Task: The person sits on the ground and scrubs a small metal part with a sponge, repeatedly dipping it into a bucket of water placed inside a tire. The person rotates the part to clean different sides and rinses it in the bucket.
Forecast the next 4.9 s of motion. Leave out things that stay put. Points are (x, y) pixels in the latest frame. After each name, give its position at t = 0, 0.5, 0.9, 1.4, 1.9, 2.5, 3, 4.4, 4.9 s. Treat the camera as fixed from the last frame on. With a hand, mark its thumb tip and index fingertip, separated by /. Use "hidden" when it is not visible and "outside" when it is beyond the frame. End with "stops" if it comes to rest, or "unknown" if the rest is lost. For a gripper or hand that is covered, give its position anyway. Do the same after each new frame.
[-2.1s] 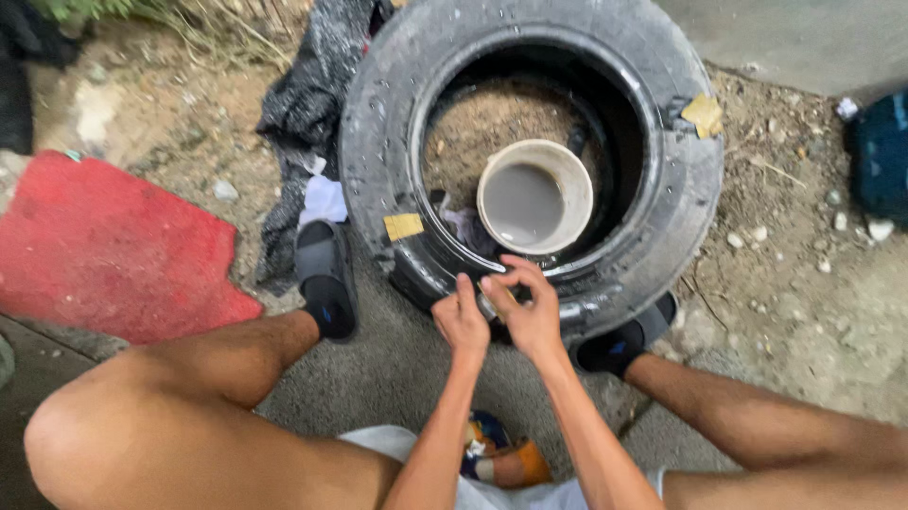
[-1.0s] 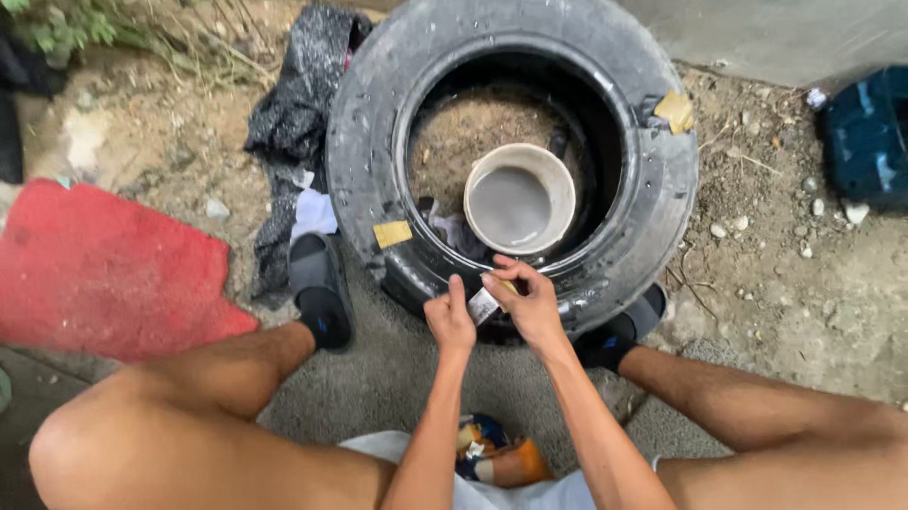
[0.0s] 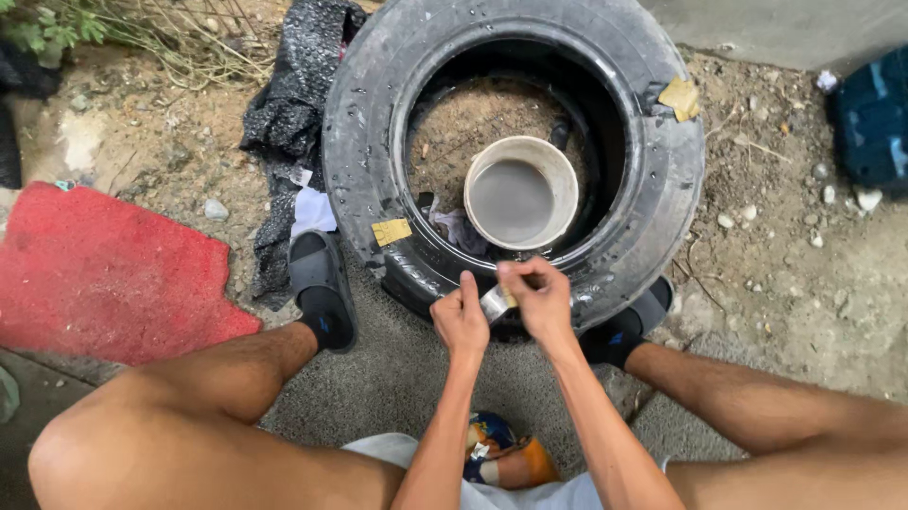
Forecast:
round black and silver metal pulley: (494, 303) (491, 298) (486, 304) (498, 298) (483, 301) (481, 301) (485, 296) (498, 283) (512, 287)
yellow sandpaper piece: (508, 295) (518, 282) (493, 278) (513, 283) (496, 303) (482, 292) (507, 290) (521, 287) (523, 311)
left hand: (467, 272)/(471, 310) (462, 273)/(462, 309) (455, 269)/(458, 309) (469, 264)/(477, 296) (449, 267)/(469, 300) (453, 264)/(468, 301) (450, 264)/(460, 304) (501, 280)/(514, 306) (495, 267)/(518, 310)
right hand: (504, 270)/(507, 276) (514, 260)/(515, 267) (491, 275)/(493, 272) (503, 264)/(503, 267) (490, 279)/(496, 278) (483, 275)/(487, 271) (498, 271)/(500, 275) (514, 272)/(520, 283) (522, 299)/(524, 304)

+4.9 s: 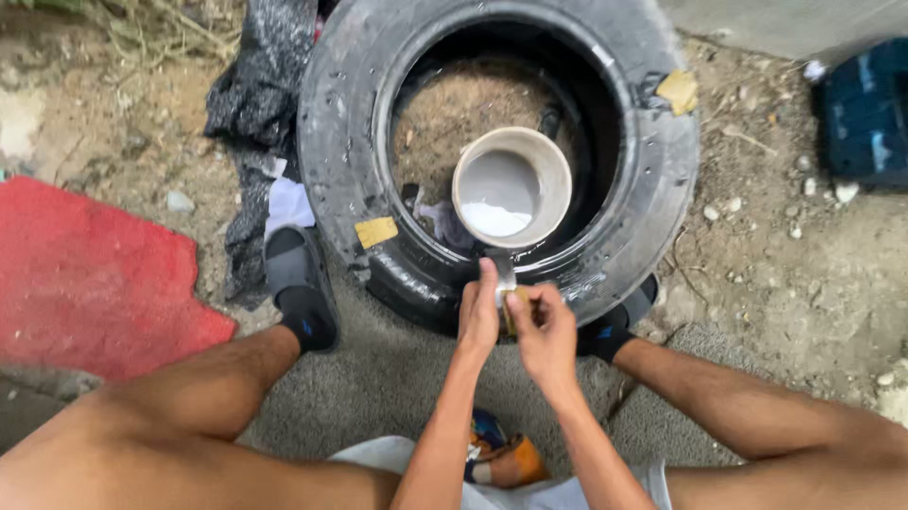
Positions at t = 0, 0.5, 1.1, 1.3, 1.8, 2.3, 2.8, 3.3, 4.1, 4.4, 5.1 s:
round black and silver metal pulley: (501, 283) (492, 293) (492, 277) (493, 267) (502, 286) (478, 293) (475, 293) (471, 293) (496, 283) (506, 271) (543, 266)
yellow sandpaper piece: (512, 309) (505, 306) (506, 296) (515, 276) (514, 255) (504, 230) (495, 206) (505, 211) (525, 219) (528, 272) (574, 231)
left hand: (484, 264)/(506, 306) (476, 270)/(487, 309) (482, 273)/(503, 297) (488, 271)/(505, 294) (490, 269)/(505, 302) (466, 282)/(466, 272) (456, 279)/(456, 254) (450, 265)/(444, 256) (487, 267)/(492, 298) (492, 256)/(499, 284) (505, 253)/(499, 288)
right hand: (511, 297)/(514, 301) (501, 290)/(506, 305) (501, 295)/(510, 313) (508, 265)/(516, 285) (515, 244)/(524, 254) (524, 202)/(531, 181) (481, 211)/(486, 229) (493, 218)/(485, 218) (505, 211)/(510, 221) (512, 265)/(527, 272) (583, 224)/(572, 238)

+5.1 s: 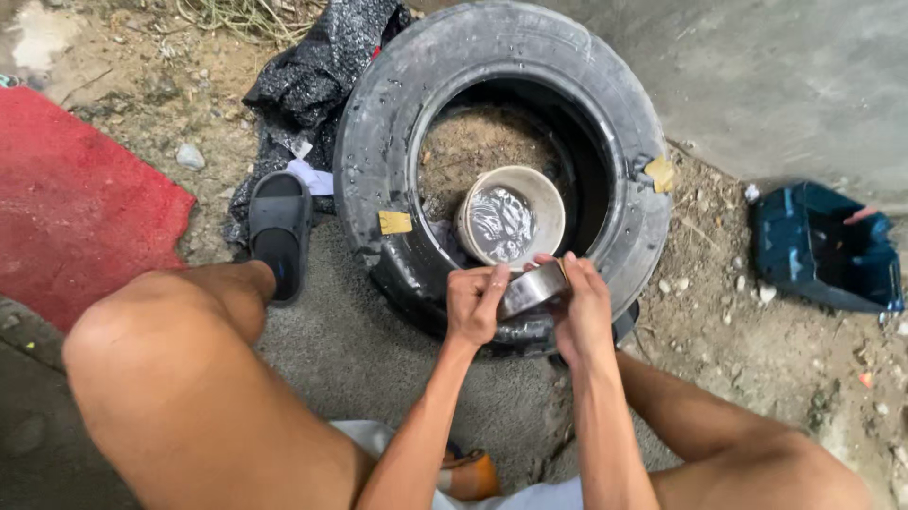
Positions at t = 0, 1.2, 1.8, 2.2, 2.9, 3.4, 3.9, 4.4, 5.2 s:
round black and silver metal pulley: (531, 289) (542, 303) (566, 284) (562, 301) (558, 313) (546, 306) (558, 316) (559, 314) (552, 303)
yellow sandpaper piece: (563, 265) (667, 340) (612, 400) (580, 435) (585, 419) (589, 407) hidden hidden hidden
left hand: (501, 269)/(486, 303) (496, 275)/(561, 245) (559, 278)/(588, 241) (536, 324)/(580, 263) (511, 368)/(564, 282) (488, 360)/(538, 276) (515, 367)/(570, 302) (517, 366)/(570, 298) (514, 350)/(562, 283)
right hand: (572, 261)/(561, 270) (636, 350)/(656, 319) (595, 387)/(589, 353) (556, 422)/(555, 407) (578, 422)/(569, 399) (577, 420)/(578, 404) (557, 456)/(547, 421) (529, 469)/(536, 456) (549, 443)/(551, 424)

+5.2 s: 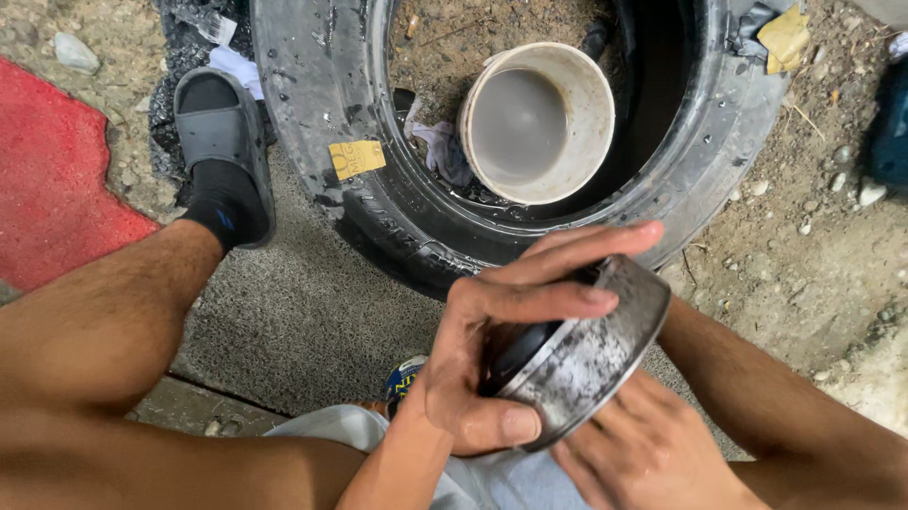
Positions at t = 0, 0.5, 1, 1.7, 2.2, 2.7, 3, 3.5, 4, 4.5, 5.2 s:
round black and silver metal pulley: (579, 351) (526, 296) (543, 282) (563, 308) (568, 325) (547, 295) (542, 271) (539, 271) (538, 307) (541, 316) (508, 305)
yellow sandpaper piece: hidden hidden hidden hidden hidden hidden (545, 403) (654, 327) (622, 309) (623, 286) (624, 256)
left hand: (514, 428)/(599, 316) (451, 291)/(534, 179) (462, 260)/(513, 154) (534, 349)/(558, 181) (526, 357)/(585, 203) (492, 288)/(544, 190) (510, 332)/(519, 177) (498, 308)/(534, 188) (492, 304)/(544, 195) (512, 296)/(564, 212) (442, 274)/(522, 197)
right hand: (564, 441)/(567, 422) (568, 380)/(581, 370) (553, 423)/(552, 406) (534, 442)/(533, 419) (605, 372)/(592, 342) (544, 409)/(541, 392) (558, 428)/(557, 411) (628, 338)/(626, 302) (597, 302)/(606, 277) (580, 247)/(597, 250) (613, 265)/(602, 224)

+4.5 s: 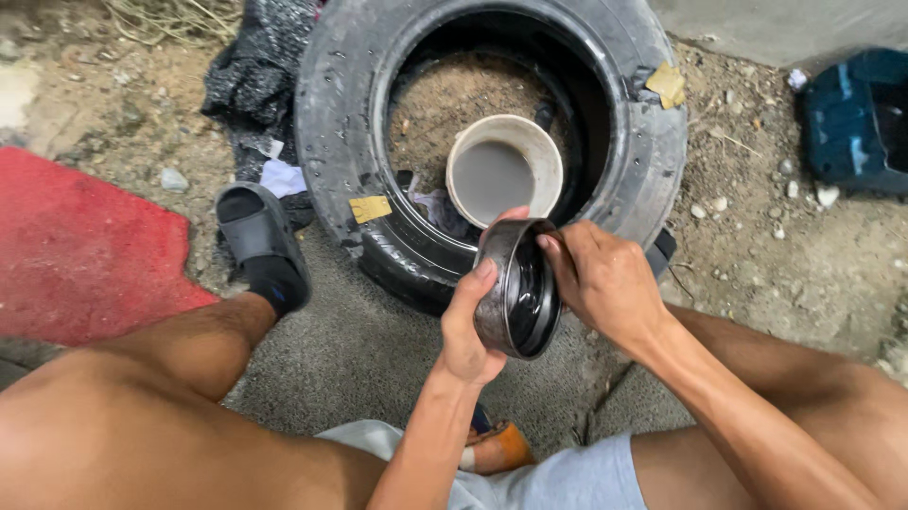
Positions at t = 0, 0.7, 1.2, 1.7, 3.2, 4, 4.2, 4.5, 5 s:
round black and silver metal pulley: (516, 288) (487, 277) (509, 276) (506, 278) (522, 300) (489, 286) (501, 285) (515, 292) (529, 298)
yellow sandpaper piece: (583, 266) (581, 245) (580, 246) (559, 273) hidden (523, 333) (578, 290) (589, 283) (566, 311)
left hand: (486, 266)/(521, 213) (431, 252)/(485, 202) (465, 253)/(508, 205) (465, 282)/(504, 196) (501, 360)/(524, 238) (425, 309)/(467, 208) (418, 285)/(479, 197) (429, 276)/(504, 195) (450, 280)/(525, 204)
right hand: (545, 244)/(560, 244) (576, 255)/(557, 223) (615, 265)/(579, 225) (563, 295)/(559, 276) (545, 338)/(538, 314) (527, 361)/(519, 342) (583, 309)/(576, 289) (595, 291)/(595, 264) (590, 315)/(562, 287)

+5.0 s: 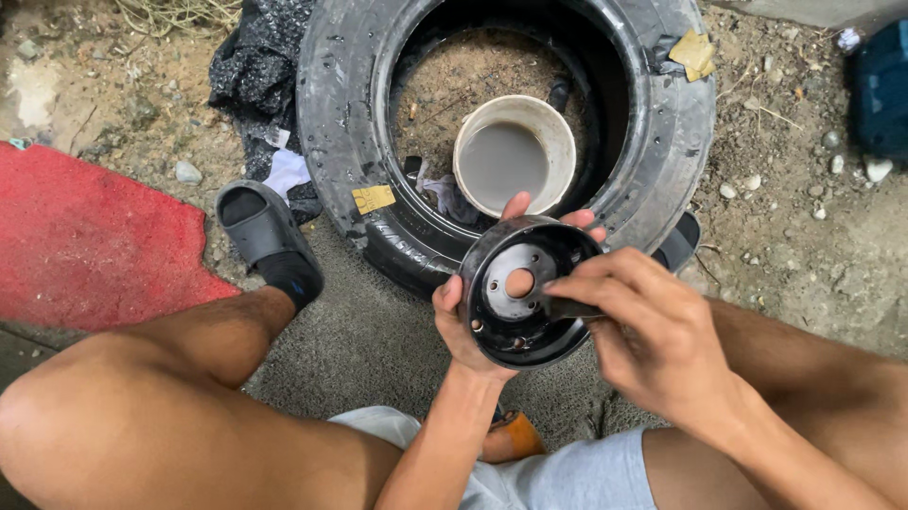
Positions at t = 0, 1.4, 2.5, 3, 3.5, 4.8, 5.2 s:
round black and silver metal pulley: (531, 292) (539, 279) (546, 284) (548, 282) (542, 279) (461, 281) (454, 279)
yellow sandpaper piece: (570, 306) (598, 240) (546, 312) (542, 275) (536, 297) hidden (470, 220)
left hand: (446, 275)/(528, 192) (496, 261)/(530, 263) (485, 242)/(536, 242) (488, 252)/(517, 241) (486, 255)/(513, 246) (451, 266)/(443, 265) (435, 269)/(434, 266)
right hand: (596, 309)/(565, 282) (601, 227)/(597, 217) (524, 286)/(553, 283) (520, 255)/(554, 257) (523, 263)/(558, 263) (465, 177)/(462, 178) (446, 224)/(449, 217)

